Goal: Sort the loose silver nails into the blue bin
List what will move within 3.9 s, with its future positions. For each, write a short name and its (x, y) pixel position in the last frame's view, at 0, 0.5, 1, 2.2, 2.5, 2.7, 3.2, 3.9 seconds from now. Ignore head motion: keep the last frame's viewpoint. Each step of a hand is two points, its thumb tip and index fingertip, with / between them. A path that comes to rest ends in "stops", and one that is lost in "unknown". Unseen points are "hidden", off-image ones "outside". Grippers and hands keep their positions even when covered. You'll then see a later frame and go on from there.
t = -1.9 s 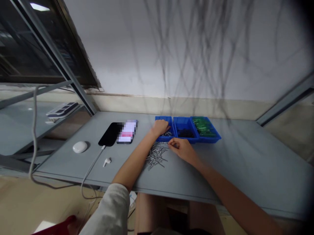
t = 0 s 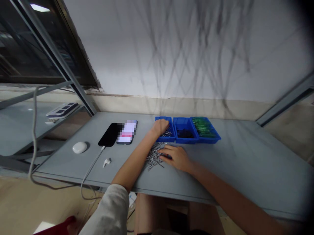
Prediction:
silver nail: hidden hidden (161, 155) (183, 130) (179, 130) (177, 131) (173, 133) hidden
right hand: (160, 156)/(157, 152) (159, 158)/(155, 155) (159, 157)/(158, 157) (187, 126)/(187, 128) (183, 128)/(183, 129) (179, 130)/(179, 131) (176, 134)/(174, 132) (167, 150)/(164, 148)

